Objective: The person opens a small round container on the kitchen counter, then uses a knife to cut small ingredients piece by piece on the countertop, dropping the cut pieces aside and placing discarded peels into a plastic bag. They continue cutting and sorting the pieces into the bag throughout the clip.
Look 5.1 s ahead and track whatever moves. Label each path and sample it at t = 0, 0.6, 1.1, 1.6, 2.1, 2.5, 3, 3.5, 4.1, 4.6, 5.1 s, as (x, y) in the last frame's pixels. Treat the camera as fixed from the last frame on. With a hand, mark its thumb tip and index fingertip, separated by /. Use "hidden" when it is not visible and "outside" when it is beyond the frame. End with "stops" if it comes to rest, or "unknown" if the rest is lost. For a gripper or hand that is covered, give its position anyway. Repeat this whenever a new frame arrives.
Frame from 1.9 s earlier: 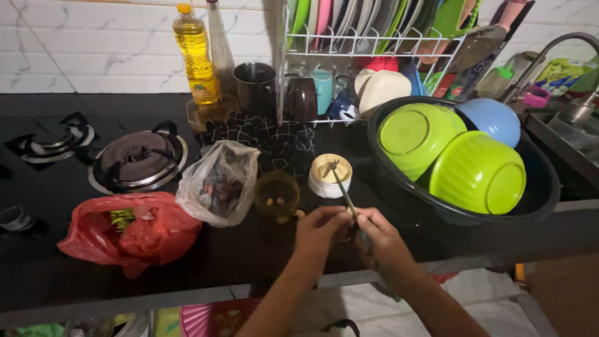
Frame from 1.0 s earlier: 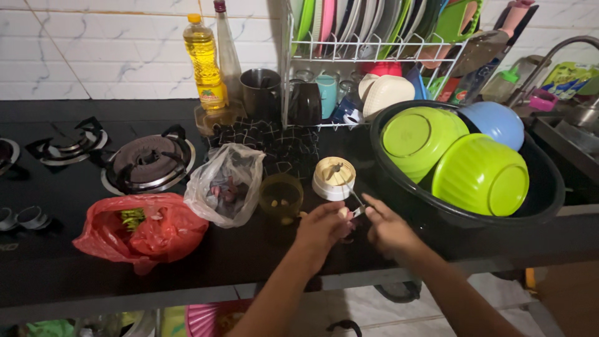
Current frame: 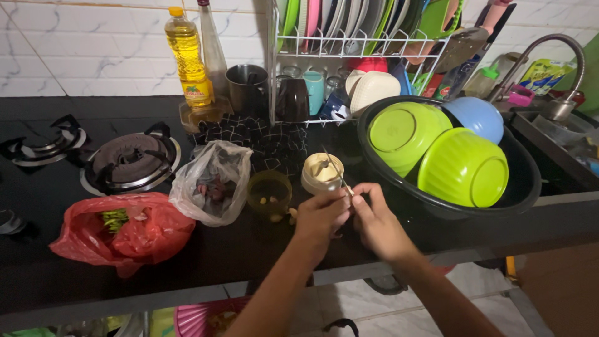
green kitchen knife: (355, 199) (357, 201) (358, 203) (354, 200) (353, 206) (354, 205) (360, 201) (372, 207) (378, 219) (344, 206) (351, 208)
garlic clove: (347, 193) (345, 187) (344, 188) (345, 194) (340, 196) (338, 197) (335, 197) (269, 180) (274, 201) stops
garlic clove: hidden hidden hidden hidden hidden hidden hidden hidden (320, 214) (331, 196) (340, 196)
left hand: (344, 199)/(348, 195) (343, 192)/(342, 184) (341, 193)/(341, 186) (341, 195)/(343, 190) (337, 197)/(338, 194) (334, 200)/(336, 193) (334, 200)/(334, 193) (271, 182)/(268, 177) (320, 217)/(319, 215) (328, 195)/(329, 189) (335, 198)/(339, 193)
right hand: (356, 198)/(352, 196) (361, 204)/(354, 192) (362, 201)/(351, 193) (357, 200)/(345, 192) (357, 203)/(344, 195) (357, 203)/(347, 196) (364, 200)/(353, 193) (355, 210)/(360, 213) (357, 223)/(367, 228) (346, 210)/(338, 194) (354, 211)/(344, 193)

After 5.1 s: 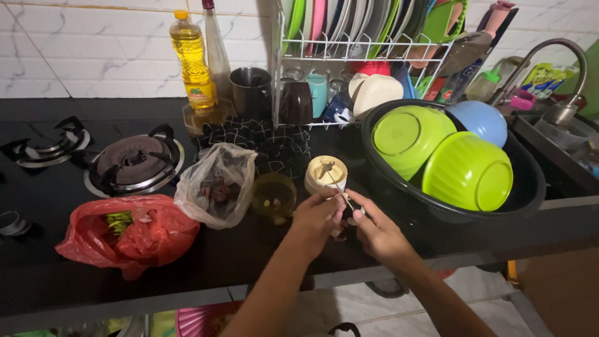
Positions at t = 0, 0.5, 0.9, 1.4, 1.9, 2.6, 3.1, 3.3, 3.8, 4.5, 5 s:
green kitchen knife: (354, 210) (350, 207) (353, 206) (356, 207) (366, 198) (354, 200) (359, 195) (360, 199) (356, 201) (353, 204) (364, 213)
left hand: (338, 200)/(342, 195) (334, 199)/(338, 194) (338, 199)/(342, 194) (338, 194)/(345, 197) (337, 200)/(348, 201) (343, 192)/(351, 189) (348, 194)/(350, 184) (340, 192)/(341, 185) (342, 195)/(344, 192) (341, 197)/(345, 196) (341, 192)/(345, 190)
right hand: (357, 213)/(347, 195) (352, 212)/(344, 195) (357, 203)/(344, 198) (361, 205)/(349, 202) (369, 193)/(366, 183) (354, 205)/(350, 188) (364, 196)/(355, 182) (361, 198)/(355, 185) (358, 201)/(348, 191) (356, 206)/(347, 196) (365, 202)/(352, 196)

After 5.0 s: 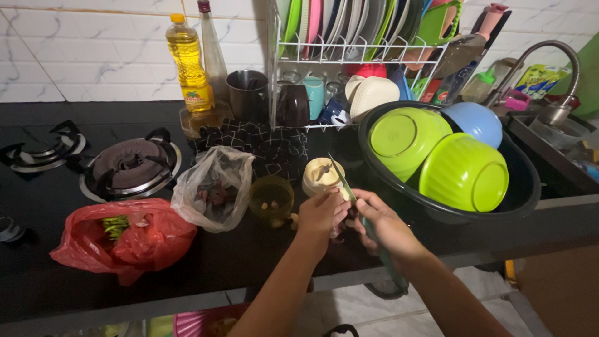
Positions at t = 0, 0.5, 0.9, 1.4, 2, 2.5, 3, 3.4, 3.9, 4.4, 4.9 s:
green kitchen knife: (360, 213) (362, 211) (363, 207) (350, 206) (355, 208) (365, 213) (368, 211) (374, 212) (367, 211) (362, 224) (364, 209)
garlic clove: (344, 195) (346, 195) (343, 196) (339, 191) (339, 193) (344, 191) (339, 200) (306, 186) hidden hidden hidden
garlic clove: (294, 217) (294, 217) (294, 217) (294, 217) (294, 217) (294, 217) (294, 217) (304, 218) (315, 220) (325, 221) (341, 216)
left hand: (338, 193)/(341, 191) (343, 198)/(343, 192) (340, 200)/(339, 192) (331, 194)/(333, 190) (334, 195)/(338, 192) (340, 195)/(341, 187) (336, 201)/(336, 194) (306, 190)/(305, 180) (302, 222)/(306, 219) (336, 226)/(329, 221) (336, 214)/(339, 216)
right hand: (361, 203)/(348, 197) (362, 203)/(351, 196) (363, 202)/(356, 193) (354, 210)/(346, 197) (357, 207)/(346, 197) (366, 204)/(353, 195) (368, 203)/(357, 194) (357, 212)/(361, 218) (349, 214)/(358, 215) (342, 228)/(340, 216) (345, 212)/(340, 216)

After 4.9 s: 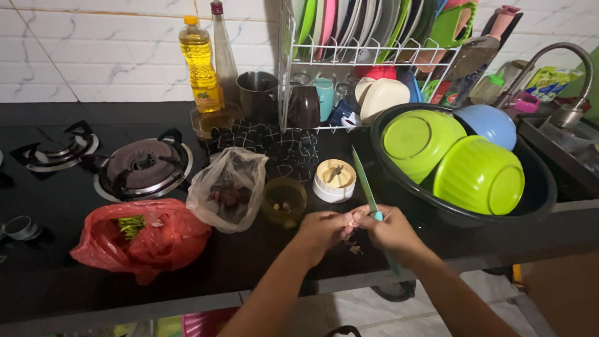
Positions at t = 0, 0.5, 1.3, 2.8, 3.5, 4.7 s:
green kitchen knife: (376, 213) (369, 201) (358, 210) (374, 203) (363, 209) (376, 221)
garlic clove: (353, 220) (346, 210) (346, 210) (349, 205) (354, 200) (356, 197)
left hand: (348, 217)/(351, 219) (344, 207)/(348, 207) (343, 205)/(347, 203) (345, 210)/(345, 200) (352, 205)/(356, 198) (354, 202)/(356, 195)
right hand: (357, 215)/(352, 219) (368, 204)/(361, 208) (362, 213)/(356, 204) (378, 201)/(364, 208) (368, 209)/(356, 196) (376, 208)/(364, 196)

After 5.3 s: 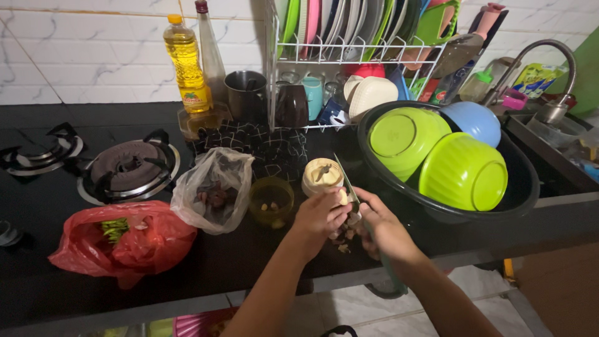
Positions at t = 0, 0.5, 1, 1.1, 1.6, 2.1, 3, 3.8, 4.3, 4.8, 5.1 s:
green kitchen knife: (362, 212) (361, 206) (363, 200) (363, 200) (371, 216) (353, 202) (328, 197) (274, 184) (257, 224) (257, 193) (280, 188)
clear plastic bag of shallots: (213, 190) (213, 190) (213, 190) (213, 190) (213, 190) (213, 190) (211, 181) (218, 204) (224, 209) stops
garlic clove: (343, 197) (340, 197) (339, 199) (340, 198) (320, 198) hidden hidden hidden hidden hidden hidden
purple shallot: hidden hidden hidden hidden hidden hidden hidden hidden hidden (232, 188) (253, 183)
purple shallot: hidden hidden hidden hidden hidden hidden hidden hidden hidden (219, 187) (239, 182)
left hand: (338, 200)/(344, 191) (337, 199)/(340, 195) (337, 201)/(342, 193) (334, 203)/(338, 196) (329, 202)/(330, 197) (269, 199)/(257, 191) (221, 183)/(221, 175) (241, 245)/(222, 215) (233, 232)/(221, 215) (221, 198)/(218, 184) (244, 189)/(243, 180)
right hand: (362, 206)/(351, 192) (362, 207)/(351, 191) (366, 204)/(357, 188) (366, 203)/(357, 187) (358, 210)/(356, 216) (333, 205)/(342, 207) (307, 195)/(307, 198) (255, 192)/(256, 186) (246, 231)/(250, 206) (231, 201)/(232, 194) (259, 190)/(252, 186)

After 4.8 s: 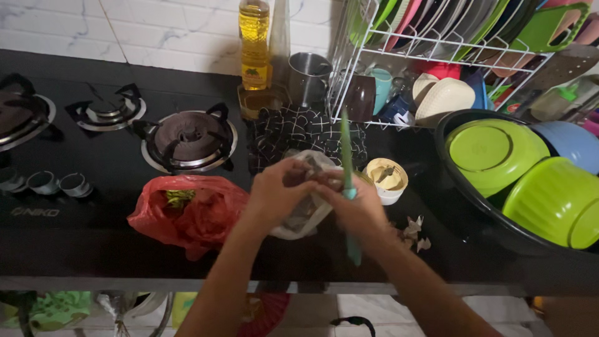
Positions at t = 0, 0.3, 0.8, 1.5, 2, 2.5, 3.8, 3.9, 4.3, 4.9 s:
green kitchen knife: (349, 188) (380, 189) (434, 218) (442, 239) (449, 231) (454, 232) (451, 233) (457, 222) (442, 219) (442, 230)
purple shallot: (323, 178) (353, 179) (406, 207) (419, 221) (424, 221) (439, 224) (431, 222) (433, 219) (418, 216) (417, 221)
purple shallot: (311, 174) (341, 176) (371, 227) (368, 228) stops
left hand: (313, 186)/(308, 171) (346, 184)/(341, 172) (379, 226)/(376, 221) (428, 224)/(427, 215) (431, 225)/(431, 221) (444, 228)/(437, 219) (428, 219)/(430, 211) (425, 219)/(426, 208) (415, 219)/(415, 208) (421, 214)/(421, 207)
right hand: (322, 192)/(320, 183) (359, 187)/(347, 180) (422, 209)/(409, 207) (429, 229)/(421, 229) (458, 241)/(444, 214) (459, 238)/(442, 220) (457, 225)/(443, 224) (463, 220)/(448, 219) (449, 218)/(448, 206) (448, 235)/(439, 213)

